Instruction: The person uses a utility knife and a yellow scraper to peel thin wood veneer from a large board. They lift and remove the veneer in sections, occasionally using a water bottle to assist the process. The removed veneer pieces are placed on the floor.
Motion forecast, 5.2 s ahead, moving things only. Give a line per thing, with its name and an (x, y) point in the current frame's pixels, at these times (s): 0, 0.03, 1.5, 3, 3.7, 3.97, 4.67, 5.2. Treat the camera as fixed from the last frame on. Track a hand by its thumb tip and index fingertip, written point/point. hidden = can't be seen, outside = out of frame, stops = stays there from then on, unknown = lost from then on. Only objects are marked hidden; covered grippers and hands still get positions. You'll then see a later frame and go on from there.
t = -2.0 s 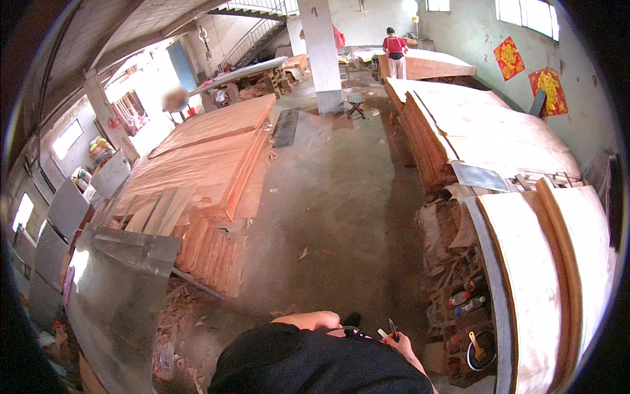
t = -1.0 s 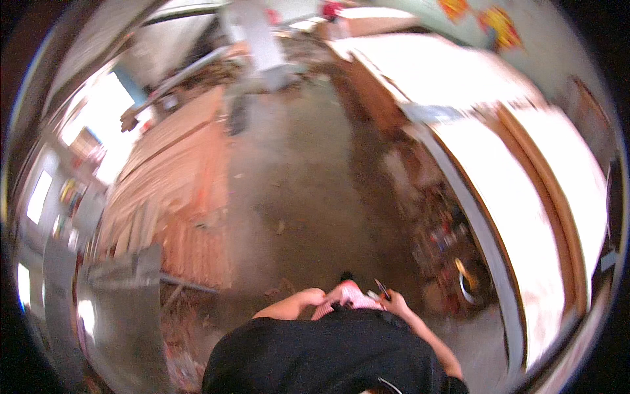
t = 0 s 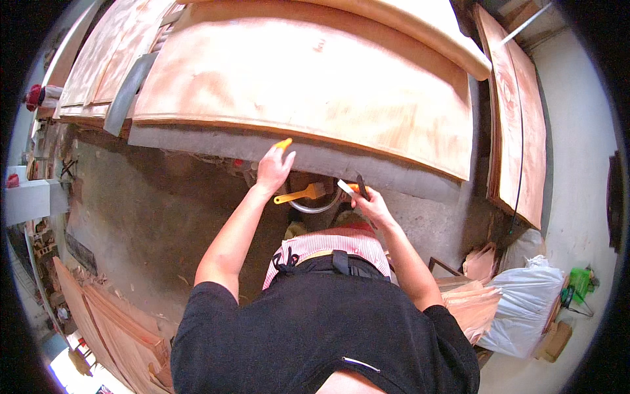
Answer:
black utility knife: (362, 187) (364, 181) (330, 120) (339, 88) (405, 108) (404, 115) hidden hidden
short white tape strip: (345, 187) (348, 181) (325, 113) (337, 84) (340, 89) stops
left hand: (293, 154)/(288, 140) (299, 150)/(291, 135) (337, 149)/(321, 127) (333, 111)/(330, 93) (359, 150)/(358, 139) (364, 176)/(359, 154) (348, 211)/(341, 198) (362, 231)/(356, 220)
right hand: (354, 194)/(349, 190) (355, 187)/(350, 183) (339, 121)/(338, 117) (343, 94)/(349, 90) (397, 108)/(392, 110) (395, 112)/(390, 116) (442, 168)/(440, 163) (441, 167)/(438, 164)

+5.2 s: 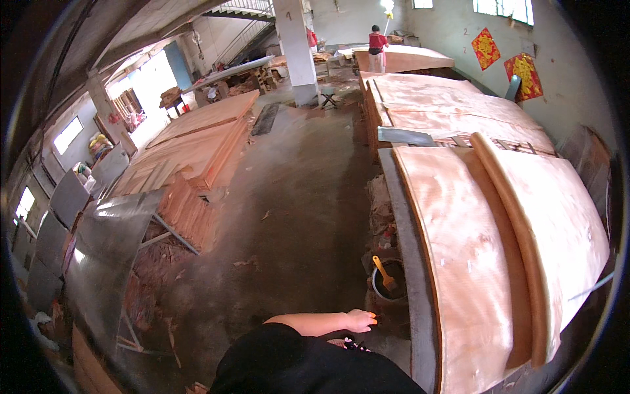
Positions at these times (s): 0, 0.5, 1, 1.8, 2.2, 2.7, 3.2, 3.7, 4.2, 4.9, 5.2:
black utility knife: hidden hidden outside outside outside (502, 389) (540, 364) (522, 374) (541, 376) outside outside
thin wood veneer sheet: (551, 217) (551, 217) (551, 217) (551, 217) (551, 217) (551, 217) (551, 217) (551, 217) (551, 217) (560, 264) (555, 274)
left hand: (369, 330)/(376, 323) (397, 363)/(404, 356) (382, 385)/(388, 378) (405, 379)/(408, 372) (438, 347)/(439, 340) (458, 328)/(466, 311) stops
right hand: (441, 386)/(441, 383) (447, 393)/(445, 390) outside outside outside (505, 380)/(507, 375) (535, 360)/(539, 367) (523, 371)/(524, 371) (544, 368)/(545, 366) (538, 389)/(540, 383) outside

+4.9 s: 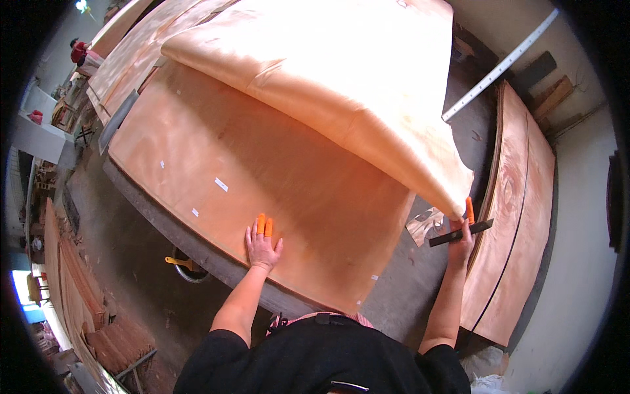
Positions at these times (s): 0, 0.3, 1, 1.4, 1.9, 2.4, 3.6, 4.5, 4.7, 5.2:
black utility knife: (461, 232) (444, 261) hidden hidden (413, 281) (402, 283) (500, 124) (520, 185) (529, 179) (520, 159)
thin wood veneer sheet: (340, 69) (337, 90) (304, 65) (332, 70) (330, 138) (294, 192) (280, 193) stops
long perforated white tape: (502, 67) (502, 67) (502, 67) (502, 67) (502, 67) hidden (527, 55) (551, 41) (547, 47) (535, 52)
left hand: (281, 240)/(269, 221) (282, 239)/(270, 220) (289, 236)/(274, 216) (291, 233)/(281, 224) (385, 255)/(376, 218) (356, 298)/(342, 283) (329, 299)/(322, 290) (320, 291)/(318, 281) (321, 291)/(320, 279) (325, 297)/(319, 287)
right hand: (468, 220)/(465, 209) (456, 246)/(451, 233) (439, 238)/(432, 237) (451, 243)/(445, 242) (407, 273)/(408, 277) (393, 283)/(387, 278) (502, 102)/(488, 93) (520, 167)/(517, 144) (525, 159)/(518, 143) (514, 153)/(503, 151)

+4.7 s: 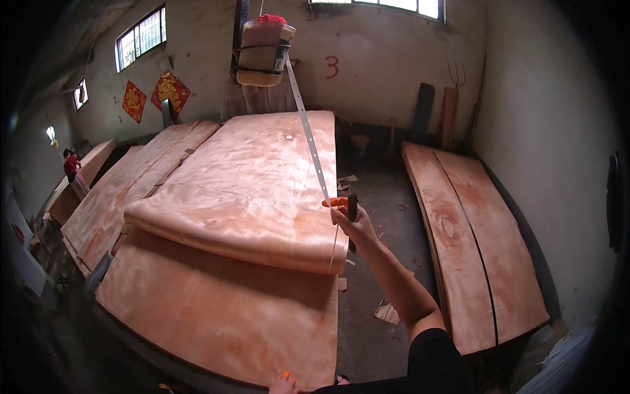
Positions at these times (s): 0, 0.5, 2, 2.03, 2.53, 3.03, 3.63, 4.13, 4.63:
black utility knife: (352, 217) (352, 209) (409, 292) (406, 296) outside (297, 374) (286, 368) (293, 380) (297, 386)
yellow-handled brush: (165, 387) (165, 387) (165, 387) (165, 387) (165, 387) (182, 390) (187, 393) (158, 369) (188, 281)
long perforated white tape: (307, 130) (317, 135) (292, 162) stops
short white tape strip: hidden hidden (411, 317) (408, 319) (345, 377) (294, 375) (283, 366) (291, 376) (293, 381)
left hand: (298, 387)/(294, 378) (301, 389)/(294, 383) (301, 390)/(292, 385) (298, 387)/(289, 383) (237, 370)/(231, 360) (169, 385)/(166, 386) outside (147, 371)/(148, 375) (186, 287)/(184, 289)
right hand: (334, 209)/(330, 204) (341, 210)/(336, 214) (415, 281)/(420, 285) (410, 288)/(414, 294) (347, 380)/(339, 365) (296, 377)/(286, 366) (283, 367)/(277, 364) (289, 375)/(283, 371) (295, 378)/(289, 372)

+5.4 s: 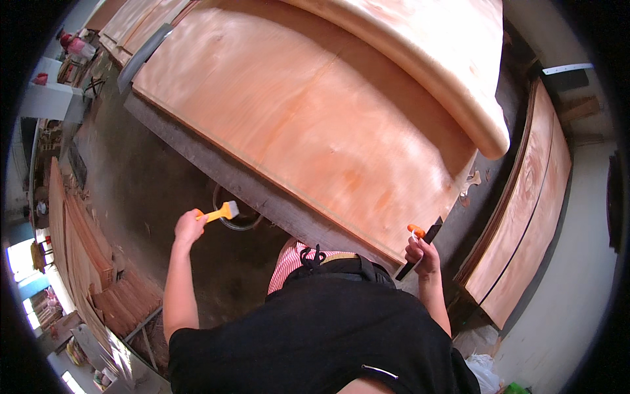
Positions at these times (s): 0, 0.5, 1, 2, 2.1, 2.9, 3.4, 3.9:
black utility knife: (420, 248) (418, 251) (416, 242) (423, 248) (429, 261) (405, 230) (385, 192) (386, 192)
yellow-handled brush: (219, 213) (237, 209) (218, 126) (255, 126) (248, 145) (234, 218) stops
short white tape strip: (414, 237) (412, 242) (409, 243) (416, 245) (420, 254) (397, 234) (373, 196) (375, 196)
left hand: (207, 215)/(203, 218) (227, 209)/(222, 211) (198, 134)/(198, 142) (233, 127)/(230, 137) (218, 145)/(218, 155) (223, 220)/(229, 222) (212, 224)/(201, 224) (375, 227)/(376, 203)
right hand: (422, 238)/(410, 229) (419, 241)/(409, 230) (417, 235)/(405, 224) (424, 243)/(414, 240) (430, 255)/(420, 246) (395, 237)/(393, 228) (377, 199)/(380, 194) (380, 199)/(385, 192)

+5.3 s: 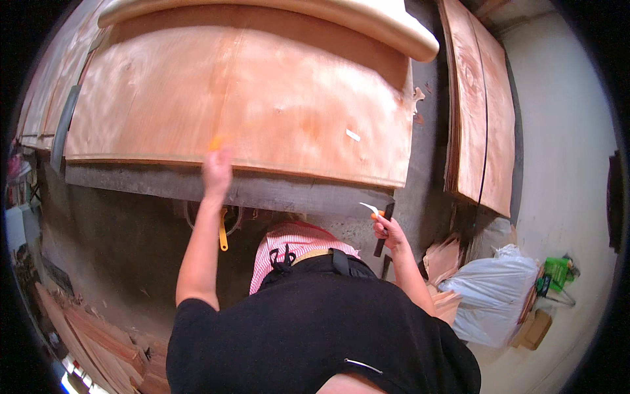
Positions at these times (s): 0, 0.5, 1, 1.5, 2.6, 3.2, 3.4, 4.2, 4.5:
black utility knife: (384, 229) (374, 227) (294, 169) (174, 109) (194, 74) (158, 79) (120, 99) (176, 127) (225, 205)
short white tape strip: (370, 208) (361, 212) (263, 167) (150, 115) (175, 82) (139, 82) (107, 104) (102, 109) (97, 110)
left hand: (227, 150)/(228, 147) (277, 241)/(273, 230) (190, 208)/(189, 197) (156, 140)/(148, 120) (182, 105)/(177, 82) (122, 101)/(108, 94) (112, 120)/(97, 113) (111, 120)/(105, 111) (119, 127)/(107, 116)
right hand: (378, 215)/(373, 216) (368, 215)/(363, 217) (278, 169)/(277, 173) (167, 122)/(173, 125) (186, 85)/(192, 88) (149, 85)/(152, 80) (115, 107)/(119, 101) (167, 125)/(167, 130) (214, 202)/(212, 204)

